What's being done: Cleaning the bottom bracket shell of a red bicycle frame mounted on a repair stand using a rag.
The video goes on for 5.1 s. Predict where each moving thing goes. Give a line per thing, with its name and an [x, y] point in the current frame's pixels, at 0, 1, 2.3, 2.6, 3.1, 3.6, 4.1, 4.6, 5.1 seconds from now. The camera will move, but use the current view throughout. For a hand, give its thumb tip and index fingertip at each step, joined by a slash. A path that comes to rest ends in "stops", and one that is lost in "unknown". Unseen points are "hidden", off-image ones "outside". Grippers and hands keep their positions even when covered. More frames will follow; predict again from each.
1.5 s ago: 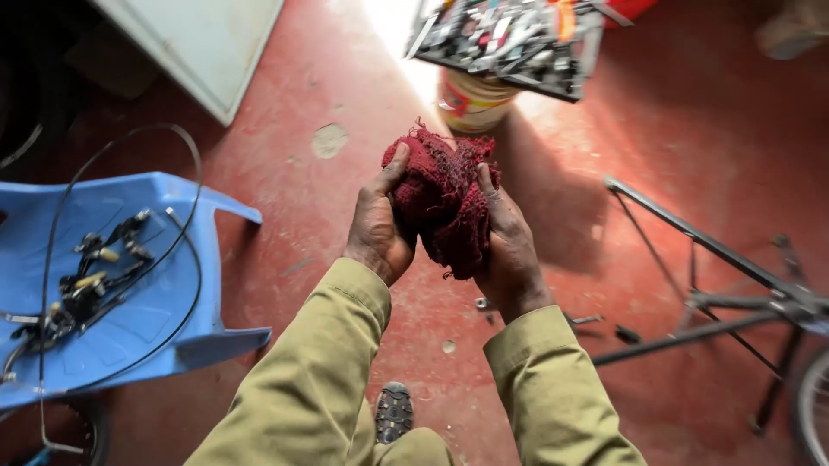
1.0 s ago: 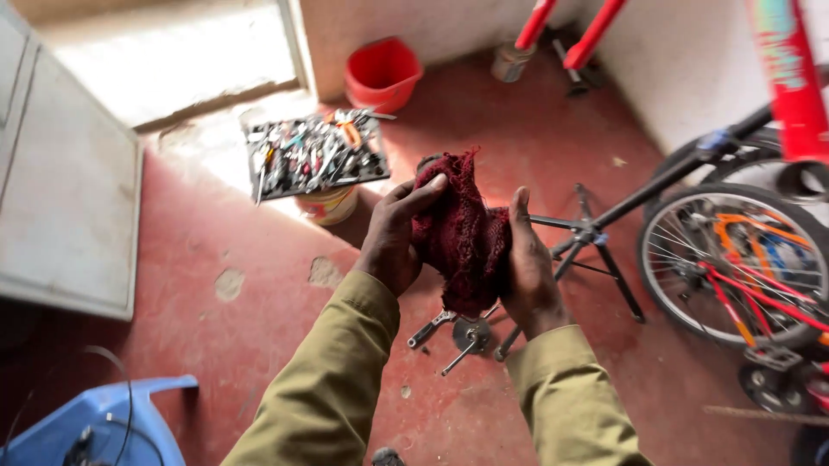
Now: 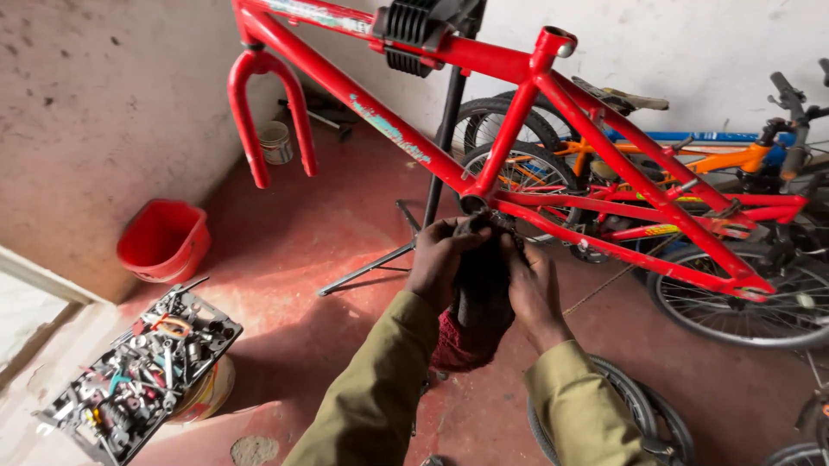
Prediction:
dark red and grey rag: [478, 295] [445, 234] [470, 234] [470, 247] [443, 206] [446, 216] [450, 221] [555, 252] [493, 234]
left hand: [501, 231]/[481, 227] [447, 189]/[443, 171] [446, 163]/[443, 169] stops
right hand: [498, 232]/[483, 249] [485, 206]/[485, 169] [512, 191]/[518, 176] [501, 190]/[502, 184] [485, 193]/[481, 160] [477, 166]/[492, 161] [488, 205]/[490, 215] [521, 170]/[517, 179] [545, 200]/[541, 196]

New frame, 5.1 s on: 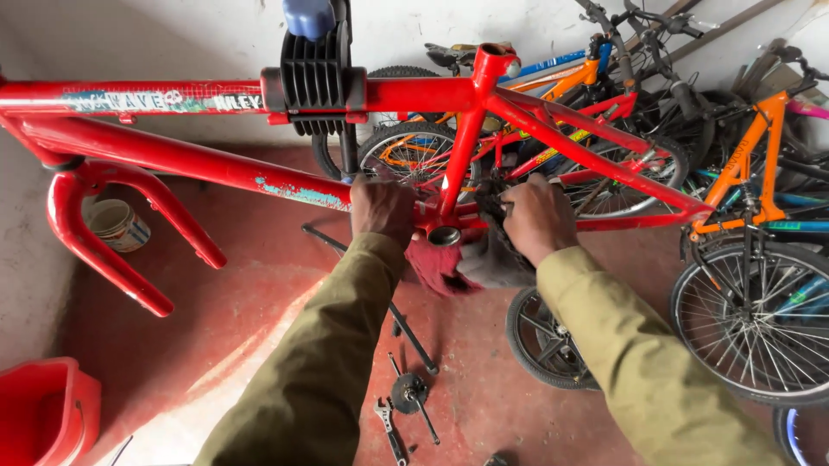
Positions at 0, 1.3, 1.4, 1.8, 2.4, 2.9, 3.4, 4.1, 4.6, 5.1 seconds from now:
dark red and grey rag: [477, 259] [428, 295] [423, 278] [416, 274] [418, 282] [409, 277] [412, 326] [389, 285] [400, 284] [418, 294]
left hand: [397, 209]/[396, 215] [407, 225]/[395, 210] [413, 235]/[395, 210] [405, 221]/[397, 208] [408, 218]/[398, 211] [392, 204]/[393, 216] [411, 217]/[410, 194] [367, 218]/[359, 189] stops
right hand: [513, 207]/[505, 203] [457, 239]/[453, 225] [451, 237]/[449, 224] [445, 242]/[452, 224] [448, 233]/[462, 227] [436, 241]/[444, 256] [434, 277]/[437, 279] [429, 245]/[430, 237] [451, 246]/[442, 237] [456, 248]/[454, 238]

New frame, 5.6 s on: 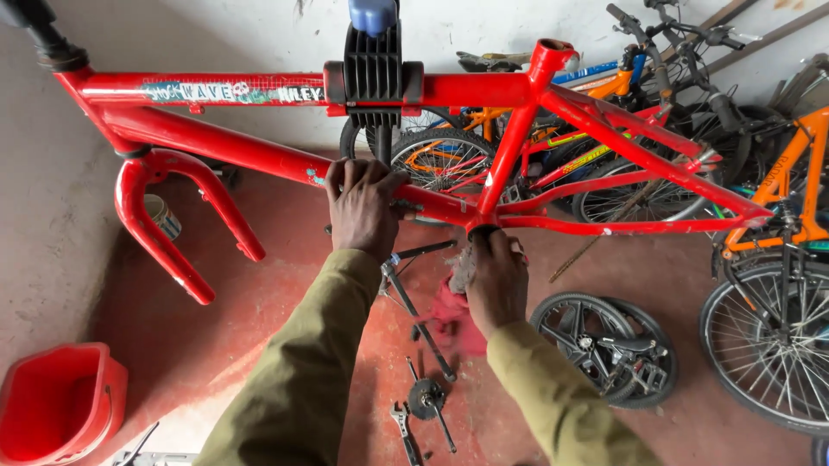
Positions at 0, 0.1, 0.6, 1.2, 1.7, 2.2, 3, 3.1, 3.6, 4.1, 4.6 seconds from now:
dark red and grey rag: [456, 295] [465, 304] [477, 328] [481, 352] [487, 352] [483, 331] [423, 294] [425, 301] [485, 312] [411, 343] [491, 322]
left hand: [413, 213]/[407, 182] [413, 212]/[407, 184] [441, 261]/[434, 232] [470, 314]/[456, 308] [473, 323]/[480, 310] [461, 281]/[475, 264] [414, 222]/[399, 183] [413, 225]/[400, 187] [419, 223]/[404, 186] [413, 217]/[402, 188] [421, 225]/[403, 183]
right hand: [483, 254]/[475, 232] [481, 258]/[478, 237] [507, 271]/[499, 267] [511, 319]/[512, 307] [467, 308]/[479, 302] [509, 259]/[509, 255] [475, 241]/[470, 248] [475, 240]/[476, 246] [483, 241]/[483, 262] [467, 256]/[455, 264] [489, 270]/[480, 298]

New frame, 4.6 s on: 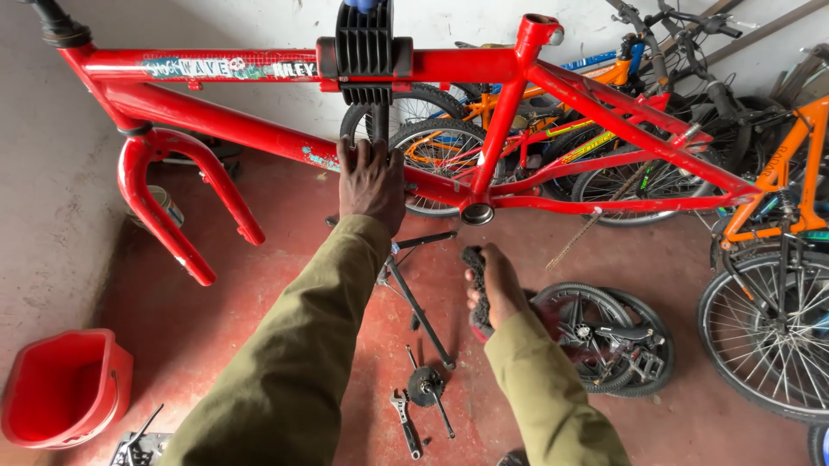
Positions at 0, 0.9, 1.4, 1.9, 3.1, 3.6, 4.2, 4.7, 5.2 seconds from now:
dark red and grey rag: [479, 295] [539, 287] [420, 298] [529, 294] [573, 280] [422, 295] [472, 294] [418, 291] [431, 319]
left hand: [412, 202]/[394, 160] [410, 199]/[395, 160] [408, 199]/[394, 159] [408, 196]/[394, 160] [410, 196]/[396, 160] [409, 201]/[392, 161] [408, 194]/[394, 157] [406, 195]/[394, 162] [402, 188]/[393, 163]
right hand: [478, 245]/[468, 272] [482, 219]/[482, 211] [473, 225]/[471, 207] [439, 227]/[469, 212] [480, 212]/[496, 202] [478, 212]/[465, 231] [489, 211]/[497, 226] [471, 213]/[463, 228] [472, 243]/[469, 248]

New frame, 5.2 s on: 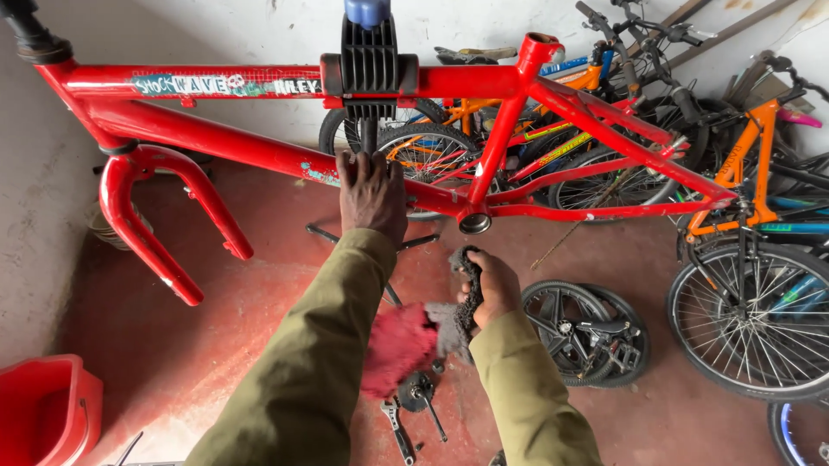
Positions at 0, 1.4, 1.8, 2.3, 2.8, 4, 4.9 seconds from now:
dark red and grey rag: [434, 330] [481, 329] [445, 313] [414, 350] [534, 284] [601, 291] [496, 296]
left hand: [401, 200]/[392, 176] [406, 212]/[394, 177] [405, 212]/[394, 179] [408, 209]/[395, 179] [403, 203]/[392, 173] [422, 209]/[396, 174] [493, 299]/[481, 288]
right hand: [472, 253]/[469, 258] [485, 261]/[482, 231] [458, 241]/[461, 234] [457, 270]/[461, 282] [469, 240]/[468, 220] [472, 254]/[475, 229] [535, 211]/[509, 211]

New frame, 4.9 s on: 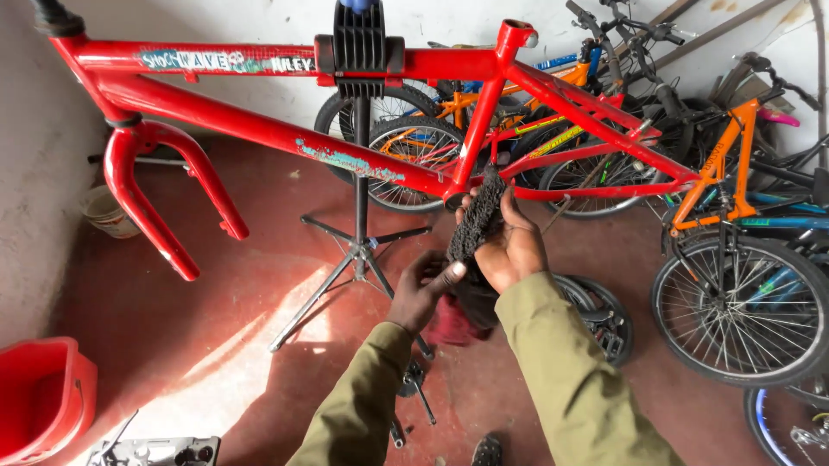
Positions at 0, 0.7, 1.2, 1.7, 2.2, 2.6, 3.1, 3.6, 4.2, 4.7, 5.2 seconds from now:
dark red and grey rag: [471, 265] [459, 284] [463, 246] [446, 235] [454, 227] [469, 230] [466, 270] [470, 273] [443, 237] [431, 246] [423, 225]
left hand: [468, 267]/[459, 260] [417, 234]/[428, 235] [448, 238]/[440, 227] [438, 210]/[431, 207] [450, 199]/[436, 202] [457, 197]/[454, 221] [430, 235]/[451, 232] [434, 227]/[421, 221] [446, 217]/[424, 211] [411, 166]/[394, 177] [435, 156]/[412, 174]
right hand: [507, 186]/[484, 186] [487, 234]/[490, 239] [470, 207]/[463, 179] [463, 207]/[475, 200] [454, 195]/[448, 209] [483, 202]/[493, 214] [503, 253]/[507, 262] [508, 202]/[502, 222] [469, 196]/[478, 183] [458, 202]/[472, 202] [452, 219]/[457, 225]

